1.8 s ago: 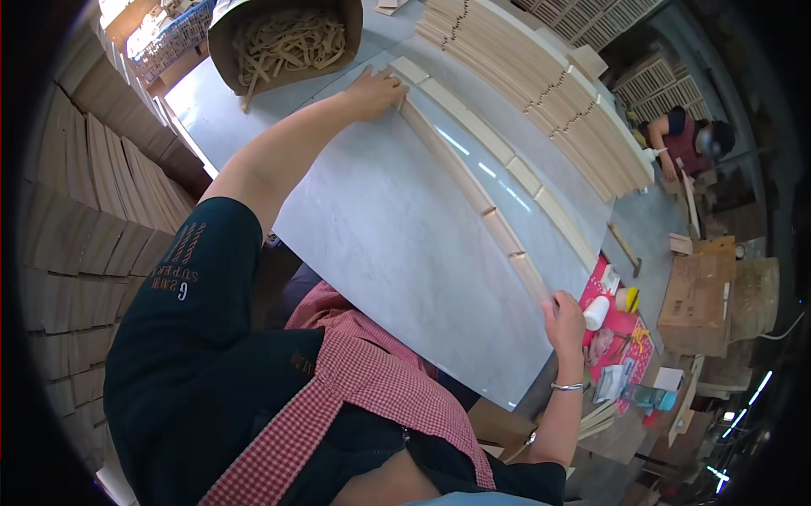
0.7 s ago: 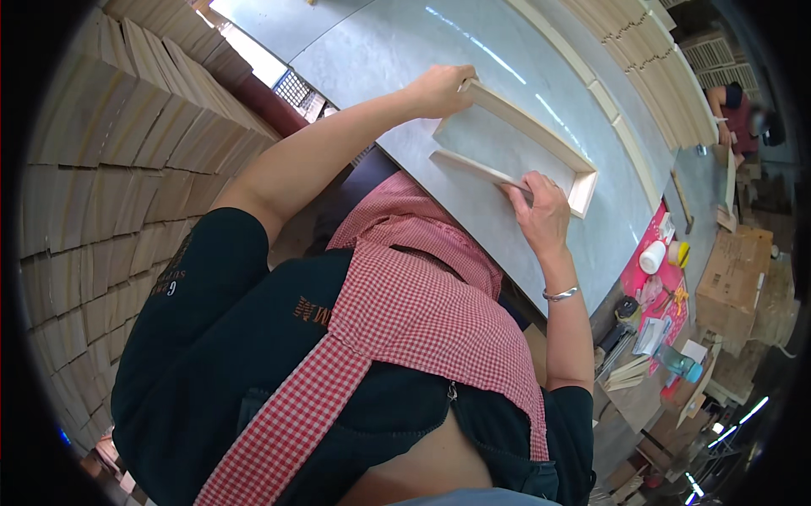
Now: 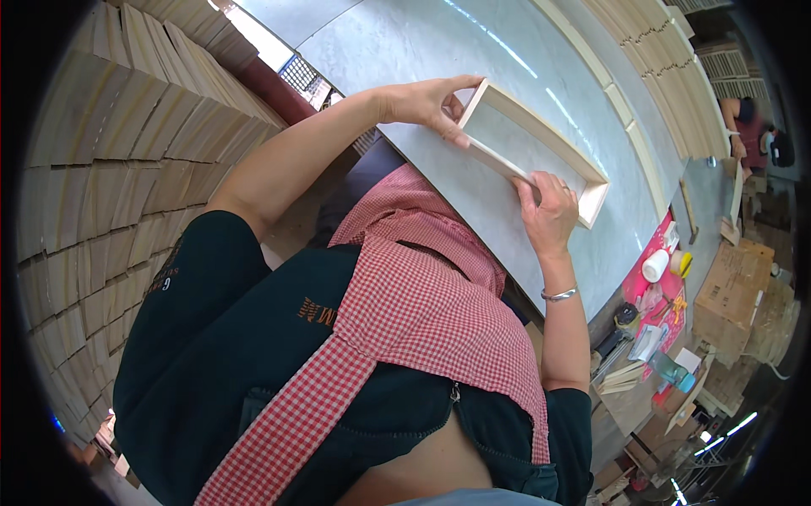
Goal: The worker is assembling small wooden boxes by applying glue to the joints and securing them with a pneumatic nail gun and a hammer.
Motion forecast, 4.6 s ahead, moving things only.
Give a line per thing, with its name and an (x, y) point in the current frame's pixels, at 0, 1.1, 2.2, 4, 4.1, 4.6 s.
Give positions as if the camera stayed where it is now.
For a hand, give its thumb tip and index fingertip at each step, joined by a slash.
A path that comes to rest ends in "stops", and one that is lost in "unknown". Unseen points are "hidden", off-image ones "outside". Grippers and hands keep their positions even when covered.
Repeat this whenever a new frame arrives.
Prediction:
folding wooden box frame: (532, 152) (529, 145) (510, 139) (534, 153) (535, 155) (527, 152)
tan rubber band: hidden hidden outside (491, 130) (509, 141) (449, 109)
left hand: (466, 142)/(483, 93) (464, 153)/(490, 90) (461, 157)/(490, 93) (454, 146)/(486, 86) (453, 149)/(486, 89) (445, 144)/(474, 84)
right hand: (518, 181)/(532, 185) (475, 166)/(462, 138) outside (442, 171)/(448, 168) (476, 196)/(476, 189) (602, 212)/(609, 192)

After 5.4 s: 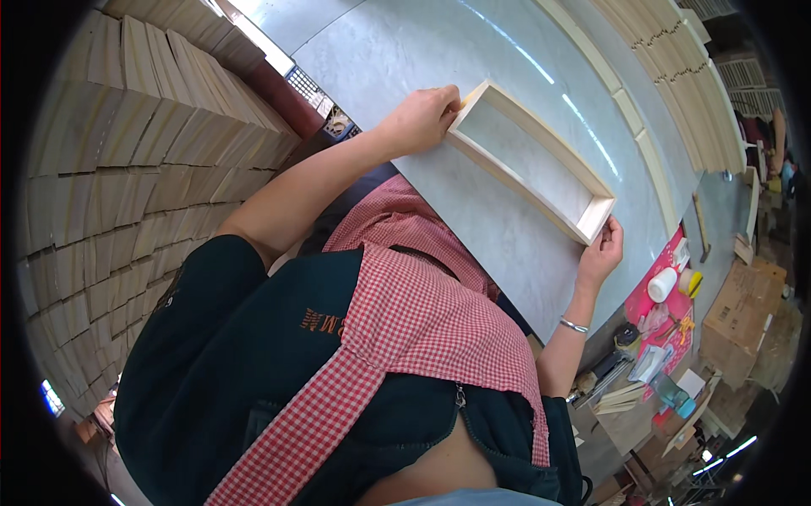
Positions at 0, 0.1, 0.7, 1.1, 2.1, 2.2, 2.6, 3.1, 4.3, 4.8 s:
folding wooden box frame: (531, 161) (530, 162) (528, 165) (556, 158) (527, 193) (527, 193) (527, 193) (508, 137) (517, 147) (532, 151)
tan rubber band: (461, 106) (464, 100) (531, 122) (569, 138) (473, 97) stops
white glue bottle with red nozzle: (661, 285) (661, 285) (661, 285) (661, 285) (681, 290) (665, 283) (605, 233) (568, 178) (556, 131) (594, 193)
left hand: (453, 119)/(451, 113) (457, 119)/(456, 113) (437, 126)/(446, 111) (438, 112)/(460, 88) (483, 222)/(495, 217) (497, 232)/(510, 225) (494, 164)/(509, 151) (486, 211)/(509, 192) (484, 207)/(496, 197) (482, 204)/(492, 196)
right hand: (598, 225)/(604, 211) (602, 229)/(610, 216) (582, 244)/(584, 225) (587, 255)/(603, 232) (682, 298)/(682, 302) (667, 298)/(670, 298) (619, 254)/(628, 242) (567, 193)/(597, 182) (542, 136)/(590, 130) (581, 193)/(624, 196)

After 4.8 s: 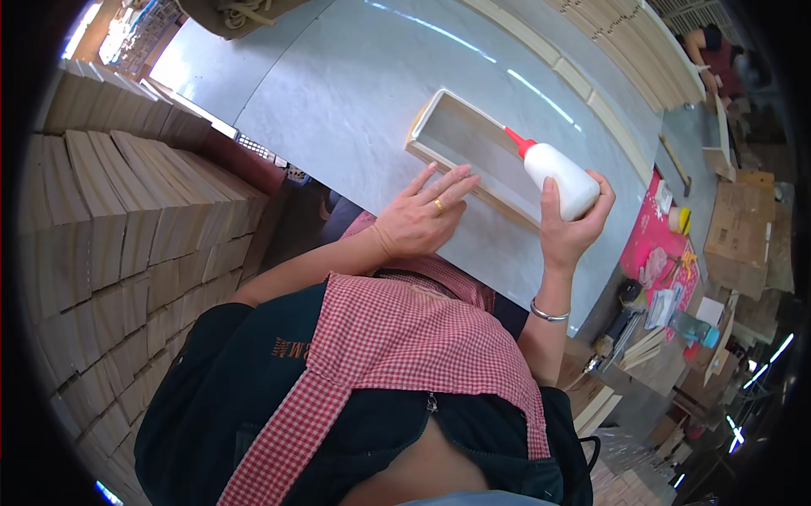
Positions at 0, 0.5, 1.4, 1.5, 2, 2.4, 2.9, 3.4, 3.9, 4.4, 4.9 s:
white glue bottle with red nozzle: (558, 177) (605, 235) (592, 291) (580, 278) (486, 200) (545, 248) (590, 295) (639, 276) (656, 232) stops
thin rectangular wooden panel: hidden hidden hidden hidden hidden hidden hidden hidden hidden (516, 369) (539, 398)
left hand: (454, 216)/(461, 205) (450, 215)/(454, 206) (445, 212)/(454, 200) (450, 217)/(462, 204) (454, 221)/(460, 204) (454, 217)/(460, 204) (448, 218)/(455, 204) (442, 218)/(451, 207) (426, 210)/(439, 200) (419, 194)/(433, 186) (426, 193)/(441, 184)
right hand: (546, 181)/(589, 172) (591, 232)/(625, 234) (582, 290)/(614, 288) (573, 280)/(601, 273) (481, 203)/(524, 184) (540, 249)/(575, 241) (580, 292)/(608, 292) (624, 279)/(632, 285) (644, 238)/(646, 248) (512, 369)/(497, 383) (521, 373)/(515, 394)

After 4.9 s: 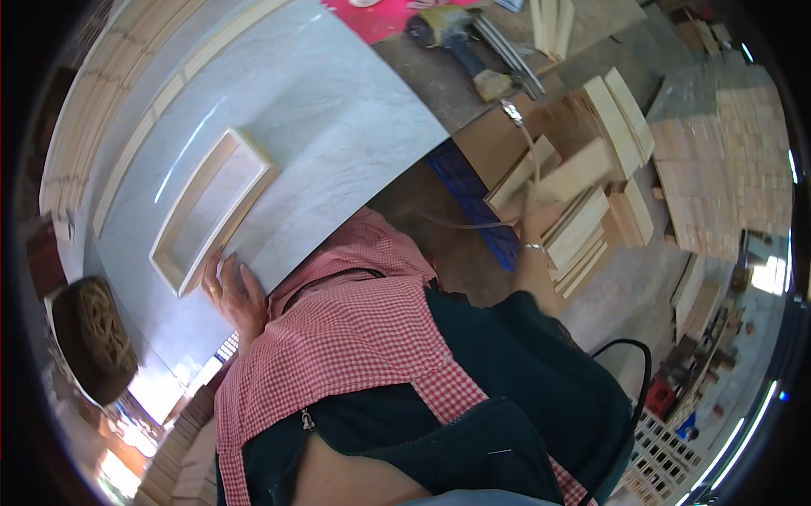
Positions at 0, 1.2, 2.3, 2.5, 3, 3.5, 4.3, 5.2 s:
folding wooden box frame: (213, 211) (231, 234) (241, 225) (242, 221) (236, 231) (268, 195) hidden (240, 236)
thin rectangular wooden panel: (573, 175) (204, 217) (216, 203) (219, 200) (213, 207) (220, 195) (208, 210) (216, 207)
left hand: (241, 269)/(233, 255) (198, 278)/(185, 275) (196, 284)/(188, 284) (193, 282)/(184, 283) (193, 287)/(183, 289) (246, 207)/(211, 189) (267, 197)/(234, 185) (168, 264)/(169, 266)
right hand: (529, 185)/(554, 198) (275, 165)/(212, 152) (272, 155)/(230, 137) (311, 146)/(299, 132) (300, 158)/(301, 157) (296, 160)/(304, 162) (253, 131)/(257, 130) (255, 128)/(259, 130)

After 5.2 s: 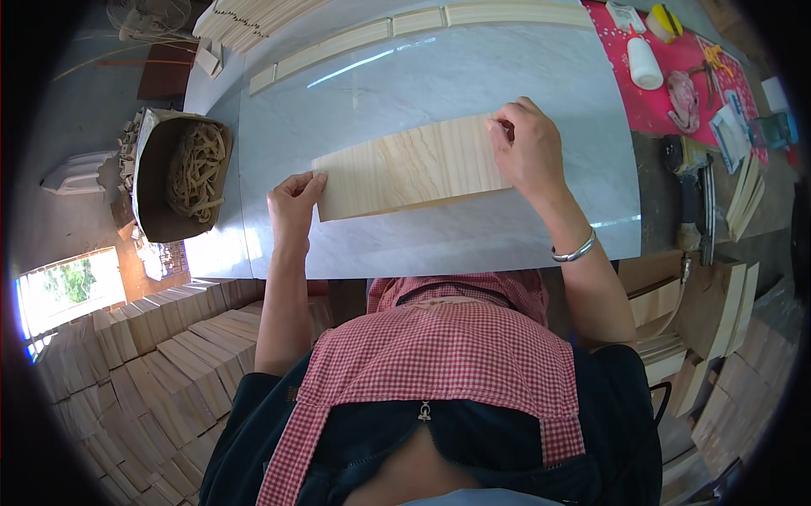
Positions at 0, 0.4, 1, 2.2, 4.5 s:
yellow pneumatic nail gun: (688, 183) (688, 183) (688, 183) (688, 183) (561, 181)
left hand: (321, 178)/(317, 178) (322, 182)/(317, 181) (473, 187)/(456, 154) (482, 189)/(461, 157) (496, 174)/(488, 139)

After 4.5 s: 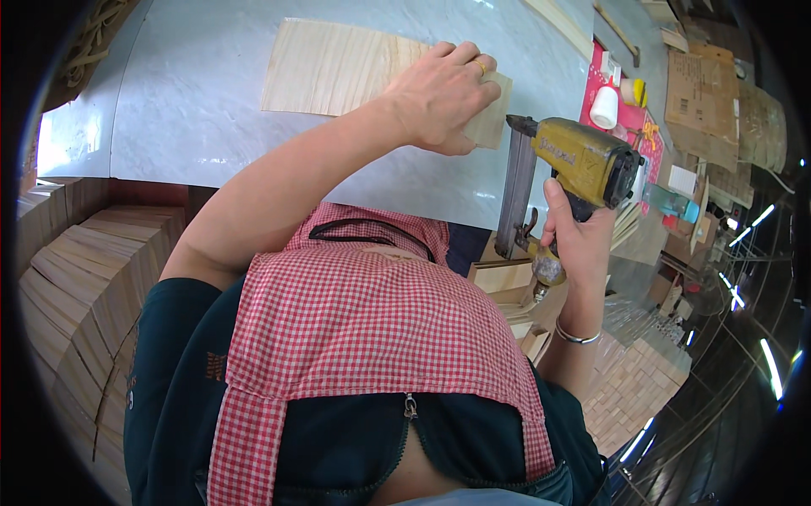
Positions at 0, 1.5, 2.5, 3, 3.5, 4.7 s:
folding wooden box frame: hidden hidden (409, 116) (384, 116) (339, 79) (342, 78)
thin rectangular wooden panel: (380, 78) (387, 84) (425, 68) (398, 72) (376, 55) (339, 43)
yellow pneumatic nail gun: (566, 171) (572, 120) (515, 166) (488, 165) (367, 142) (321, 79)
left hand: (467, 124)/(478, 91) (410, 123)/(447, 46) (357, 93)/(362, 30) (330, 99)/(350, 16) (326, 100)/(348, 18) (339, 106)/outside
right hand: (550, 186)/(552, 191) (565, 133)/(568, 149) (510, 179)/(518, 183) (492, 176)/(507, 173) (412, 171)/(432, 155) (396, 105)/(424, 90)

